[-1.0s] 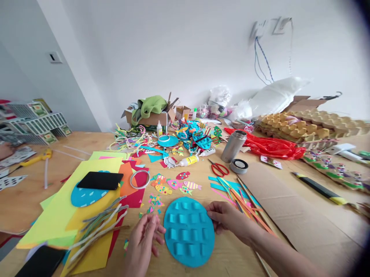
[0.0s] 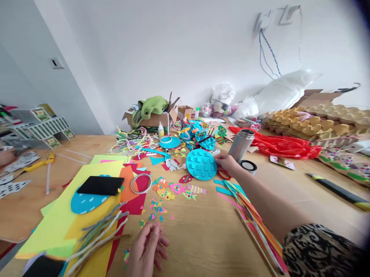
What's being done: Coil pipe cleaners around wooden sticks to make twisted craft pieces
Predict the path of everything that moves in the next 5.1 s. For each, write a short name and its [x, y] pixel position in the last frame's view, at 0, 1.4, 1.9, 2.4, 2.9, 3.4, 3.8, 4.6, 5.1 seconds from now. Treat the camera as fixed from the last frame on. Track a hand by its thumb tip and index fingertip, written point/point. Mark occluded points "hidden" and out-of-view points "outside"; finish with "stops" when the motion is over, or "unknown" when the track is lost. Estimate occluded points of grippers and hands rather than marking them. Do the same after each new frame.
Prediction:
bunch of pipe cleaners: [100, 234] [100, 234] [109, 223] [124, 242] [187, 260] outside [187, 267] stops
thin wooden stick: [256, 242] [256, 242] [256, 242] [256, 242] [256, 242] [254, 245] [206, 236] [197, 213] [162, 186]
brown pipe cleaner: [107, 241] hidden hidden outside outside outside stops
left hand: [160, 226]/[164, 229] [117, 234]/[124, 216] [96, 241]/[107, 221] [129, 261]/[134, 248] outside/[186, 242] [193, 273]/[196, 252] [209, 225]/[206, 230] [203, 219]/[203, 213] [164, 190]/[166, 187]

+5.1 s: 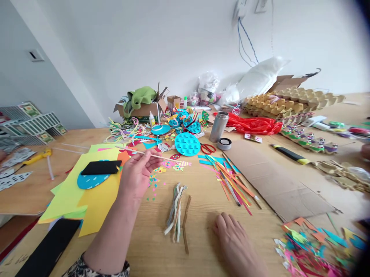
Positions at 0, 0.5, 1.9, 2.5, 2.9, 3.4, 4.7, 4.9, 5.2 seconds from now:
thin wooden stick: [153, 155] [123, 143] [119, 144] [104, 145] [107, 145] [112, 146] [118, 149] [118, 149] [130, 150]
left hand: [153, 153]/[155, 152] [128, 140]/[131, 138] [117, 141]/[119, 138] [104, 140]/[106, 139] [104, 140]/[105, 139] [107, 141]/[108, 140] [112, 142]/[114, 141] [111, 142]/[113, 142] [126, 142]/[129, 143]
right hand: [221, 228]/[217, 234] [221, 227]/[219, 231] [205, 187]/[203, 192] [208, 187]/[205, 194] [198, 171]/[196, 177] [171, 138]/[171, 139] [157, 135]/[157, 131] unknown

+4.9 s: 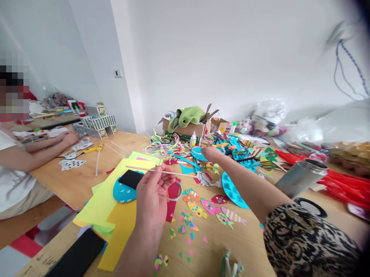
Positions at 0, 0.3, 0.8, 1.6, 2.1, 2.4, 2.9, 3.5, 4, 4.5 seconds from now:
thin wooden stick: [163, 172] [175, 177] [215, 202] [248, 229] [213, 220] [210, 225] [221, 226] stops
left hand: [165, 168]/[165, 167] [179, 173]/[181, 173] [223, 201]/[221, 198] [252, 239]/[265, 234] [229, 218]/[236, 211] [233, 222]/[240, 216] [241, 224]/[243, 218] [250, 232]/[247, 212] [246, 231]/[245, 209] [242, 229]/[245, 210]

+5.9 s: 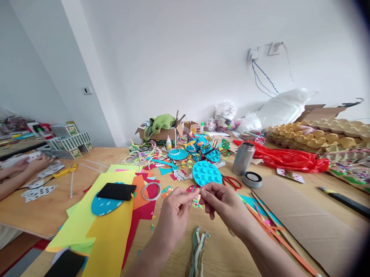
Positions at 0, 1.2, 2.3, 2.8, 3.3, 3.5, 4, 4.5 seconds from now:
thin wooden stick: [182, 202] [182, 207] [176, 211] [178, 205] stops
brown pipe cleaner: [221, 217] [197, 196] [197, 195] [196, 195] [196, 195] [197, 195] [198, 197] [197, 198]
left hand: [193, 198]/[202, 189] [194, 194]/[192, 205] [194, 198]/[193, 204] [194, 196]/[197, 190] [195, 197]/[198, 193] [197, 197]/[199, 195] [198, 197]/[200, 198] [195, 198]/[195, 200]
right hand: [199, 191]/[201, 198] [194, 198]/[196, 207] [196, 199]/[199, 210] [195, 196]/[196, 205] [195, 196]/[198, 205] [196, 196]/[197, 205] [197, 198]/[201, 210] [195, 198]/[198, 210]

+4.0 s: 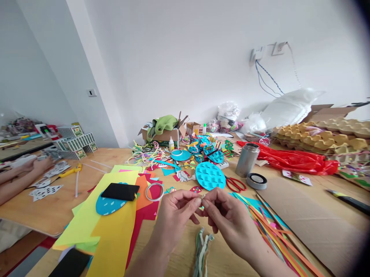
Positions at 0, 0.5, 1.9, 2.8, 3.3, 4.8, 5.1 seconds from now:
thin wooden stick: [184, 207] [184, 207] [182, 203] [182, 208] [165, 228] [191, 216] [190, 218]
brown pipe cleaner: [202, 198] [201, 198] [214, 224] [208, 237] [202, 188] [205, 195] [202, 201]
left hand: [201, 198]/[203, 199] [199, 199]/[199, 201] [196, 195]/[195, 198] [199, 197]/[197, 200] [202, 206]/[202, 208] [210, 213]/[200, 213] [204, 204]/[197, 208]
right hand: [201, 199]/[205, 211] [199, 199]/[202, 211] [205, 196]/[201, 204] [208, 211]/[194, 204] [202, 201]/[203, 207] [208, 205]/[201, 206] [203, 202]/[205, 211]

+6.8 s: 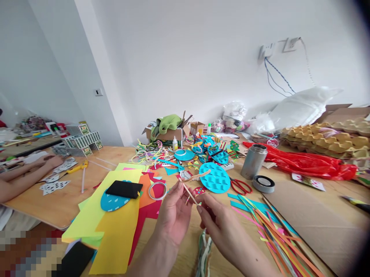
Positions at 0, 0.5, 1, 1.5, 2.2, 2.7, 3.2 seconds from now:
thin wooden stick: [193, 197] [221, 200] [224, 200] [224, 200] [242, 217] [240, 218] [237, 221]
brown pipe cleaner: [196, 177] [194, 183] [196, 181] [197, 180] [214, 182] [212, 194] [216, 236]
left hand: [183, 184]/[183, 184] [193, 196]/[194, 197] [195, 200]/[195, 200] [197, 198]/[196, 199] [207, 207]/[210, 212] [200, 196]/[199, 207] [195, 193]/[192, 206]
right hand: [201, 206]/[196, 211] [221, 196]/[210, 198] [222, 198]/[211, 201] [223, 198]/[213, 201] [208, 199]/[210, 210] [204, 203]/[202, 208] [206, 216]/[193, 212]

